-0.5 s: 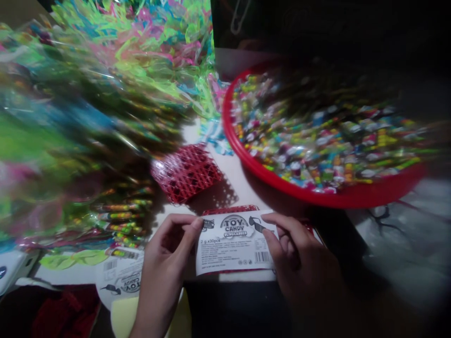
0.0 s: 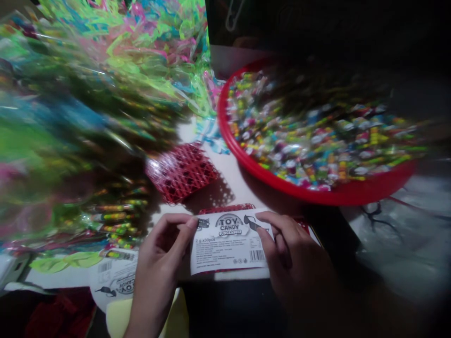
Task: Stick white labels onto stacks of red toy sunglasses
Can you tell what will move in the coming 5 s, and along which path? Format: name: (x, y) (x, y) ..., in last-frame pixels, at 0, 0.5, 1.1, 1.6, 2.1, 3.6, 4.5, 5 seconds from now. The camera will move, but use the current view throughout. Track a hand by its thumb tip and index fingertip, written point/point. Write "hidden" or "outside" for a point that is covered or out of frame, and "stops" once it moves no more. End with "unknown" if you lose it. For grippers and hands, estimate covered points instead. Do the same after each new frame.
white Toy Candy label: (230, 241) (229, 243) (227, 244) (229, 245) (232, 246) (224, 278) (218, 291) (201, 272)
stack of red toy sunglasses: (233, 270) (233, 270) (233, 270) (230, 273) (231, 275) (223, 274) (213, 286) (202, 288)
left hand: (201, 218)/(196, 228) (199, 219)/(195, 227) (196, 222)/(194, 228) (203, 227)/(193, 227) (205, 229)/(195, 231) (198, 280)/(170, 270) (201, 276)/(175, 267) (177, 268)/(151, 254)
right hand: (263, 231)/(256, 216) (263, 230)/(255, 218) (262, 237)/(256, 223) (260, 241)/(257, 228) (255, 240)/(257, 226) (258, 277)/(262, 270) (256, 277)/(253, 280) (255, 271)/(281, 245)

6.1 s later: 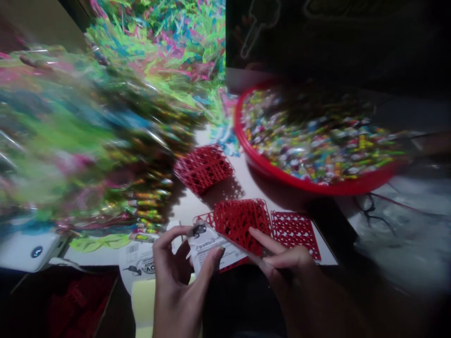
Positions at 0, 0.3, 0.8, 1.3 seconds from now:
white Toy Candy label: (222, 249) (230, 253) (238, 264) (235, 262)
stack of red toy sunglasses: (227, 240) (224, 247) (229, 254) (231, 273)
left hand: (214, 246)/(189, 233) (217, 241)/(188, 226) (226, 251)/(227, 232) (227, 261)/(216, 246)
right hand: (271, 263)/(269, 273) (267, 267)/(260, 278) (272, 265)/(278, 282) (269, 252)/(278, 267)

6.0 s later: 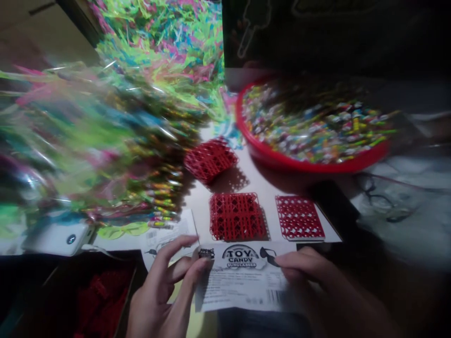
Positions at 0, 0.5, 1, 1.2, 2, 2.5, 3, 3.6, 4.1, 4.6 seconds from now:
white Toy Candy label: (242, 276) (242, 268) (243, 260) (241, 239) (236, 217) stops

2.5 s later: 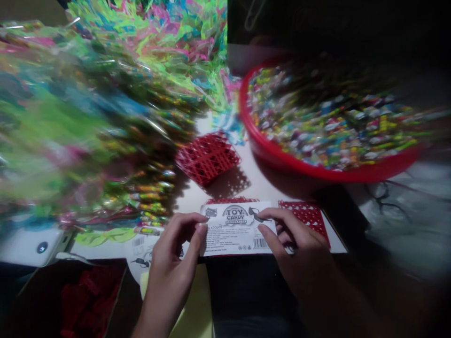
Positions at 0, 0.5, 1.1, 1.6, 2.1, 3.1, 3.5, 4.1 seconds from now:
white Toy Candy label: (237, 229) (236, 231) (235, 230) (233, 229) (233, 230) (240, 241) (233, 270) (208, 302)
stack of red toy sunglasses: (234, 201) (234, 201) (234, 201) (234, 201) (234, 201) (239, 241) (230, 265) (205, 289)
left hand: (206, 224)/(207, 223) (206, 226)/(206, 225) (205, 222)/(204, 222) (204, 222)/(204, 221) (203, 222)/(203, 220) (204, 246)/(190, 225) (202, 260)/(200, 245) (166, 285)/(169, 262)
right hand: (264, 225)/(258, 219) (265, 228)/(259, 222) (264, 229)/(257, 222) (261, 228)/(255, 221) (262, 227)/(255, 219) (267, 245)/(274, 219) (262, 269)/(274, 239) (255, 300)/(239, 291)

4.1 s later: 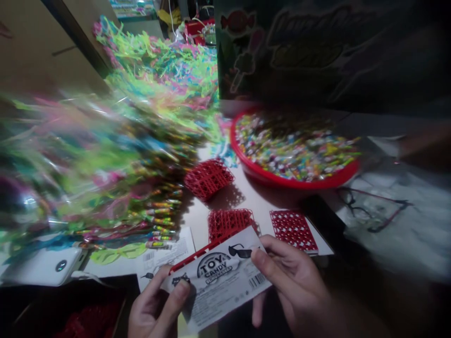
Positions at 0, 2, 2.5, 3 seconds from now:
white Toy Candy label: (217, 280) hidden (203, 206) (231, 224)
stack of red toy sunglasses: (214, 268) hidden (216, 257) (234, 276)
right hand: (245, 251)/(239, 264) (240, 298)/(241, 248) (242, 290)/(219, 276) (253, 264)/(246, 235)

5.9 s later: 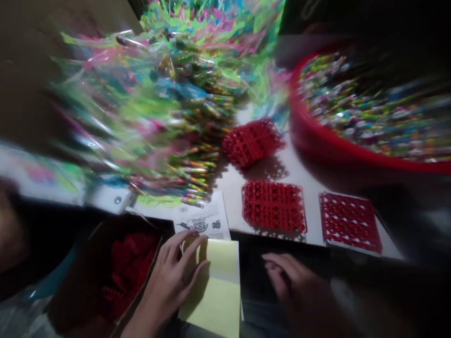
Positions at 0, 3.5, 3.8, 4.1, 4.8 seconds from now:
strip of labels with yellow backing: (210, 272) (195, 270) (198, 266) (202, 249) (264, 248)
right hand: (273, 269)/(265, 255) (233, 261)/(226, 257) (240, 261)/(229, 245) (259, 247)/(247, 237) (303, 268)/(278, 256)

